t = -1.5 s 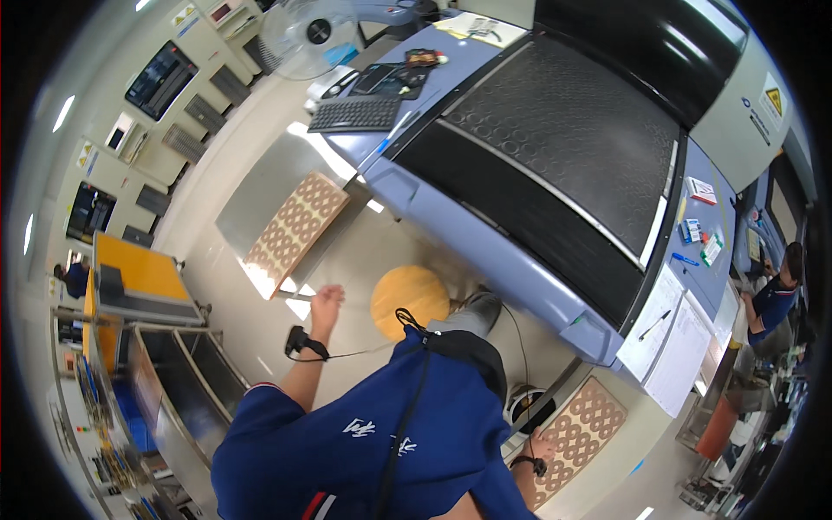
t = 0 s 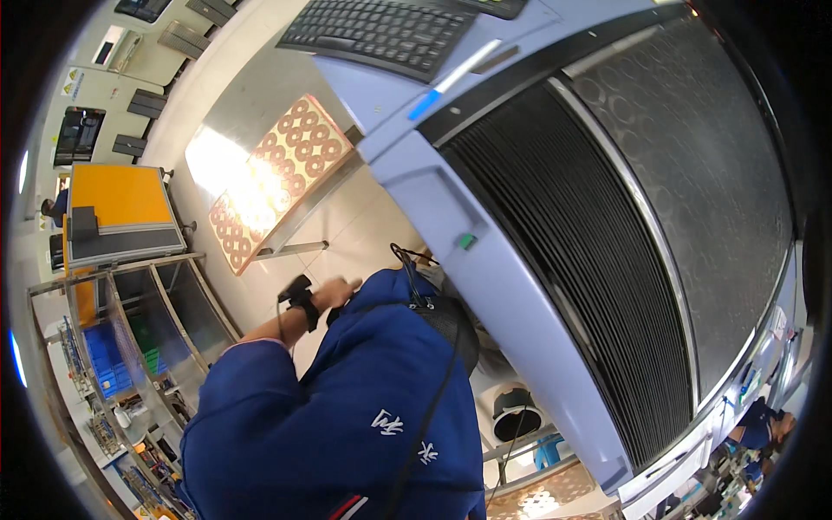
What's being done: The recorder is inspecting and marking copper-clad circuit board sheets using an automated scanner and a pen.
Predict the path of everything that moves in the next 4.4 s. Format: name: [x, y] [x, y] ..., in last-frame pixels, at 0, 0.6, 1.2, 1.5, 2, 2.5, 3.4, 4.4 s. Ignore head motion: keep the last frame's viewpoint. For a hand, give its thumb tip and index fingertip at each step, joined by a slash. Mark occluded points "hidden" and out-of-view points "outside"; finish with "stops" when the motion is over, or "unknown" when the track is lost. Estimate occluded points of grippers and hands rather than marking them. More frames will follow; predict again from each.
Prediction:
copper-clad circuit board sheet with ring pattern: [546, 494] [546, 494] hidden hidden [779, 339] [765, 254] [708, 245] [685, 200]
left hand: [356, 282]/[350, 285] [230, 212]/[252, 216] [407, 313]/[395, 296] [372, 153]/[380, 146] [364, 63]/[385, 78] [346, 36]/[362, 44] [359, 54]/[377, 75] [350, 54]/[366, 63]
right hand: [546, 453]/[562, 456] [562, 412]/[576, 411] [624, 411]/[636, 408] [703, 448]/[714, 436] [706, 506]/[731, 485] [725, 307]/[715, 288] [692, 401]/[712, 376] [641, 199]/[665, 188]

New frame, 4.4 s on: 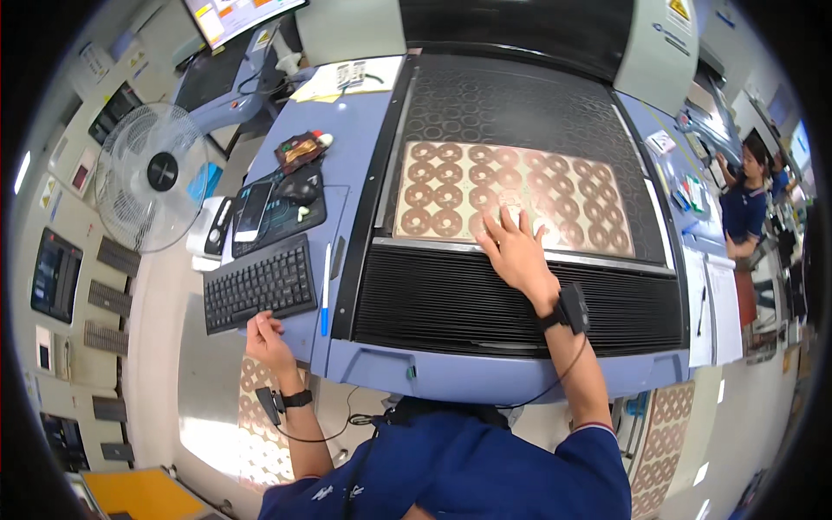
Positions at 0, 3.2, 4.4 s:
right hand: [481, 242]/[490, 215] [493, 244]/[493, 231] [479, 248]/[474, 239]

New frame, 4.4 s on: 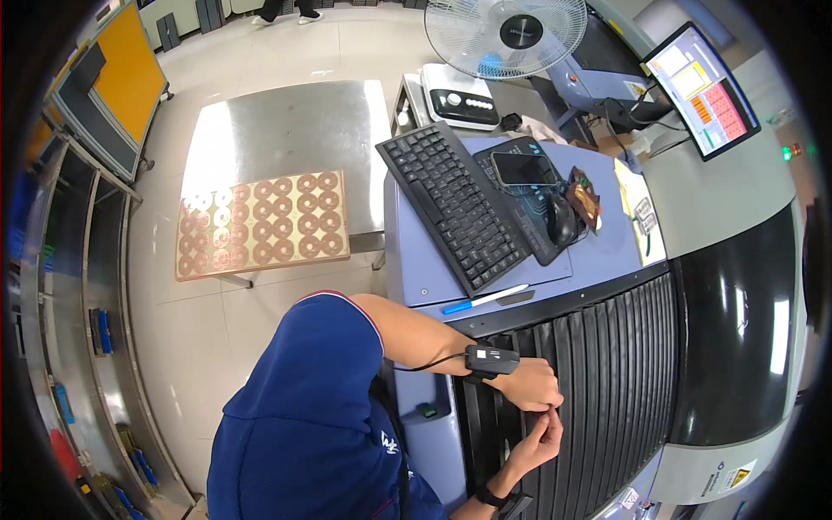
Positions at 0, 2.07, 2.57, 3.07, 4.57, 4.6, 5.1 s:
left hand: [542, 411]/[540, 400] [528, 392]/[532, 389] [531, 392]/[535, 389] [536, 391]/[541, 388] [574, 354]/[586, 338] [575, 358]/[589, 342] [561, 374]/[575, 364]

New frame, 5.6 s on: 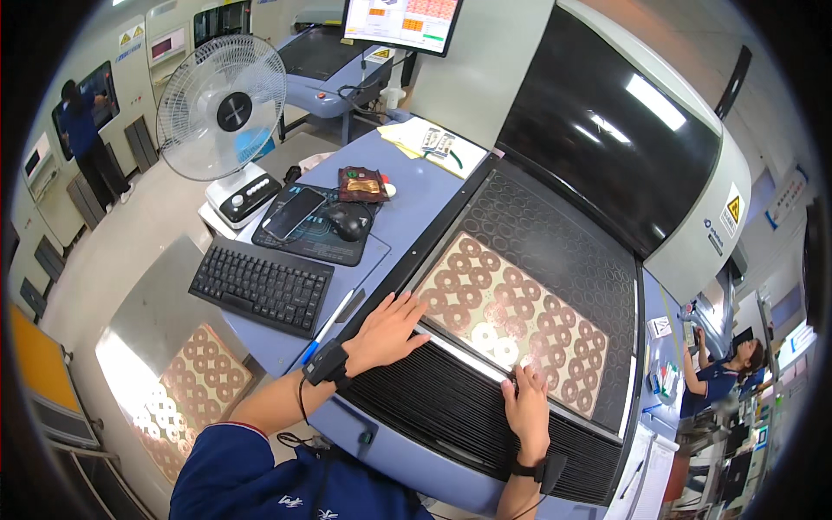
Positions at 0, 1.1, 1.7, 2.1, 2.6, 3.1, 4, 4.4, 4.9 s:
copper-clad circuit board sheet with ring pattern: [516, 324] [571, 195] stops
white pen with blue cap: [328, 326] [328, 326] [468, 371] [482, 372] [471, 377] [469, 368] [468, 367] [473, 373] [472, 372]
left hand: [426, 338]/[423, 303] [263, 312]/[256, 307] [435, 389]/[417, 378] [450, 384]/[435, 375] [443, 389]/[430, 382] [434, 378]/[426, 374] [435, 371]/[427, 367] [447, 376]/[434, 370] [456, 380]/[442, 371]
right hand: [506, 382]/[521, 368] [500, 392]/[512, 383] [464, 380]/[490, 338] [489, 373]/[505, 348] [480, 373]/[493, 351] [484, 370]/[494, 349] [475, 372]/[482, 352] [484, 373]/[488, 356] [504, 365]/[511, 352]

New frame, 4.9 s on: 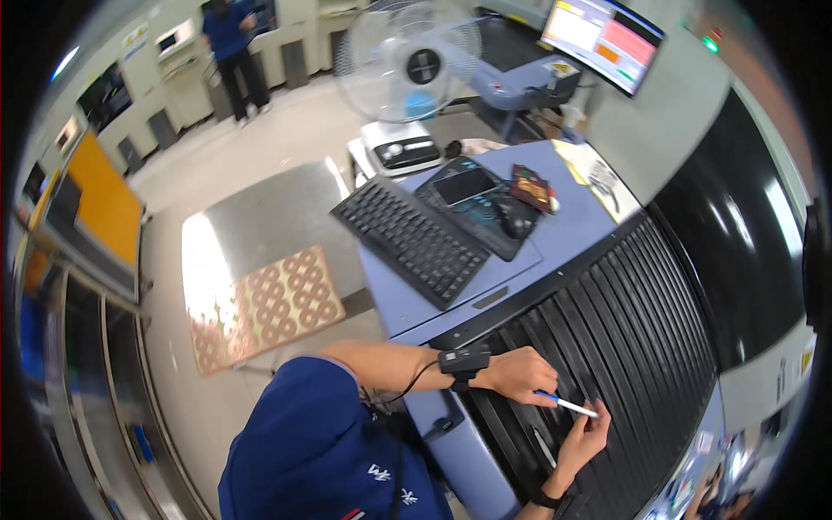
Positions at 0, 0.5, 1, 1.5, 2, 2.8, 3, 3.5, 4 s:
white pen with blue cap: [567, 404] [564, 403] [566, 412] [573, 412] [574, 409] [597, 427] [599, 434] [613, 440] [615, 453]
left hand: [549, 405]/[541, 392] [552, 407]/[544, 393] [540, 412]/[531, 399] [542, 405]/[542, 395] [552, 414]/[534, 400] [555, 400]/[556, 390] [547, 392]/[546, 387] [517, 213]/[520, 192] [469, 194]/[455, 160]
right hand: [587, 410]/[597, 401] [577, 407]/[594, 393] [572, 407]/[591, 396] [561, 415]/[587, 396] [579, 410]/[598, 396] [606, 410]/[613, 402] [607, 415]/[615, 407] [624, 422]/[630, 416] [634, 427]/[636, 419]

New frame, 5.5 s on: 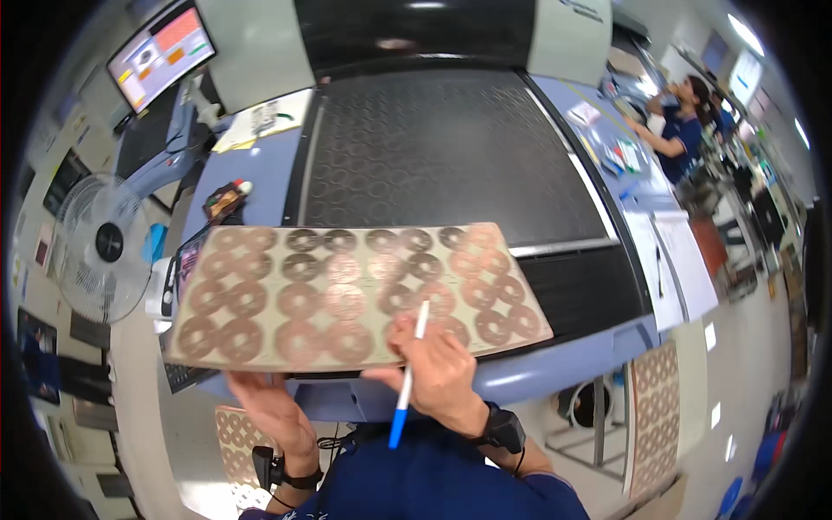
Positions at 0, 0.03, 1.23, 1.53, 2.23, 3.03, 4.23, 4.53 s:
copper-clad circuit board sheet with ring pattern: [354, 294] [356, 301] [304, 333] [306, 333] [309, 332] [227, 475] [240, 476] [240, 476]
white pen with blue cap: [408, 374] [401, 381] [508, 344] [508, 343] [514, 345] [553, 324] stops
left hand: [280, 395]/[222, 363] [288, 399]/[240, 357] [228, 393]/[209, 373] [231, 392]/[208, 370] [236, 397]/[210, 373] [264, 504]/[262, 499] [289, 467]/[273, 461] [288, 467]/[274, 462]
right hand: [372, 370]/[400, 340] [365, 381]/[390, 347] [468, 339]/[471, 341] [468, 344]/[471, 347] [474, 349]/[477, 351] [526, 315]/[527, 322] [533, 308]/[530, 314] [531, 308]/[529, 315]

